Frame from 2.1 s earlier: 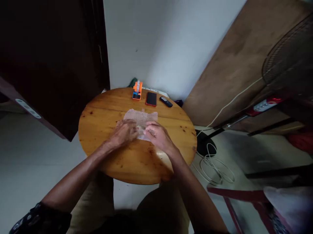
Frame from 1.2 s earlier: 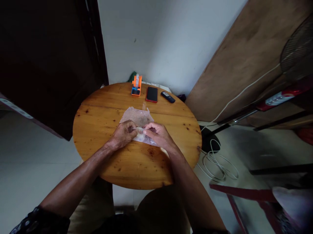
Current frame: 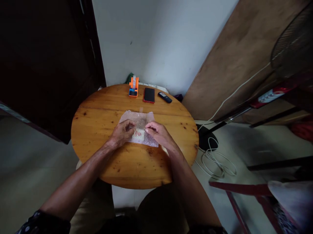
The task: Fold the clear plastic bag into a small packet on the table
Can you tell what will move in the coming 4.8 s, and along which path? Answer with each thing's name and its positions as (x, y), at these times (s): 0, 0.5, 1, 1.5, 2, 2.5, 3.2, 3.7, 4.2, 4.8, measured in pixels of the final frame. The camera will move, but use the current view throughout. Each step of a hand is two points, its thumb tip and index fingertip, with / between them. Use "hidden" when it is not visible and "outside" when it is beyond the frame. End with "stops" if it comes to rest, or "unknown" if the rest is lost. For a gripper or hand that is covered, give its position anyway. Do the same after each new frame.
clear bubble-wrap plastic bag: (139, 128) (135, 126) (131, 124) (132, 125) (133, 125) (139, 124) (143, 127) (144, 131) (140, 128) (138, 128)
left hand: (134, 129)/(135, 126) (136, 129)/(136, 126) (121, 130)/(124, 123) (117, 132)/(113, 131) (116, 133)/(114, 136) (134, 130)/(131, 132) (137, 138)/(139, 140) (136, 139)/(137, 138) (139, 139)/(141, 136) (140, 139)/(142, 135)
right hand: (146, 130)/(144, 129) (142, 131)/(137, 132) (134, 140)/(130, 134) (134, 137)/(132, 136) (134, 137)/(131, 135) (136, 140)/(134, 123) (142, 142)/(139, 124) (153, 137)/(158, 128) (146, 131)/(149, 122) (142, 129)/(141, 124)

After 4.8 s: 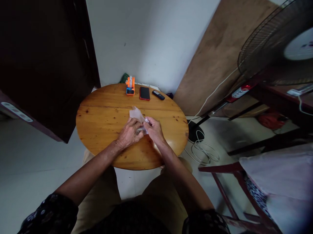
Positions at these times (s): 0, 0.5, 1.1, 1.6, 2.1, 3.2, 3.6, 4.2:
left hand: (142, 131)/(144, 127) (139, 131)/(140, 118) (139, 127)/(138, 127) (139, 127)/(142, 123) (139, 127)/(142, 125) (139, 128)/(142, 126) (138, 128)/(142, 126) (137, 128)/(135, 115)
right hand: (143, 122)/(142, 118) (142, 129)/(139, 118) (147, 125)/(144, 115) (143, 125)/(139, 118) (145, 119)/(145, 118) (141, 115)/(140, 115) (142, 115)/(140, 116) (144, 125)/(139, 124)

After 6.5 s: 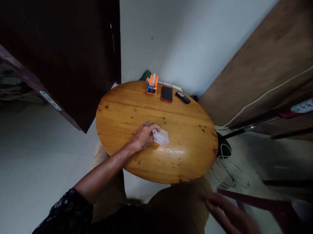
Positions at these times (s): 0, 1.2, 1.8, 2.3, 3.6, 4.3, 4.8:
left hand: (150, 136)/(158, 133) (159, 138)/(158, 123) (159, 139)/(155, 119) (155, 140)/(160, 131) (156, 140)/(159, 135) (159, 141)/(154, 134) (159, 139)/(156, 134)

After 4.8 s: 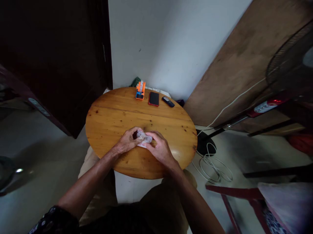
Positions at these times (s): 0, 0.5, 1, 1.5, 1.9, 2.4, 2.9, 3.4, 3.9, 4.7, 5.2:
left hand: (145, 138)/(143, 134) (145, 140)/(142, 125) (143, 137)/(142, 124) (143, 138)/(142, 126) (143, 136)/(143, 126) (142, 135)/(142, 127) (141, 136)/(141, 127) (141, 136)/(142, 131) (140, 137)/(140, 135) stops
right hand: (146, 142)/(144, 134) (145, 132)/(144, 131) (145, 127)/(145, 129) (147, 126)/(146, 129) (145, 129)/(144, 132) (145, 134)/(141, 135) (144, 134)/(141, 134) (146, 136)/(141, 137) (143, 139)/(140, 136) (143, 140)/(139, 136) (143, 139)/(137, 135)

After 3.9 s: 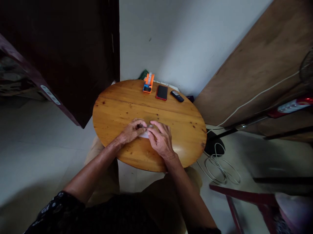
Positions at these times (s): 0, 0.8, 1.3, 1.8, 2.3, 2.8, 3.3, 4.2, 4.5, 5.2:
left hand: (146, 129)/(146, 128) (145, 132)/(146, 128) (144, 130)/(146, 128) (145, 131)/(145, 128) (142, 132)/(144, 118) (143, 132)/(145, 118) (144, 131)/(147, 120) (141, 131)/(143, 116) stops
right hand: (150, 132)/(146, 129) (150, 132)/(145, 129) (150, 131)/(144, 127) (149, 131)/(145, 127) (152, 130)/(150, 125) (150, 131)/(147, 126) (150, 132)/(147, 130) (152, 131)/(152, 125) (151, 130)/(150, 124) (151, 116)/(149, 118)

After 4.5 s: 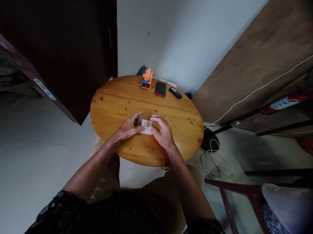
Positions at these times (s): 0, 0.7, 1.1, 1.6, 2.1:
clear bubble-wrap plastic bag: (146, 127) (147, 126) (148, 121) (148, 120) (151, 117)
left hand: (143, 128)/(143, 113) (148, 126)/(142, 112) (149, 129)/(143, 109) (147, 130)/(147, 121) (147, 127)/(147, 120)
right hand: (150, 126)/(149, 120) (150, 112)/(148, 114) (154, 99)/(153, 101) (150, 115)/(150, 105) (162, 102)/(163, 98)

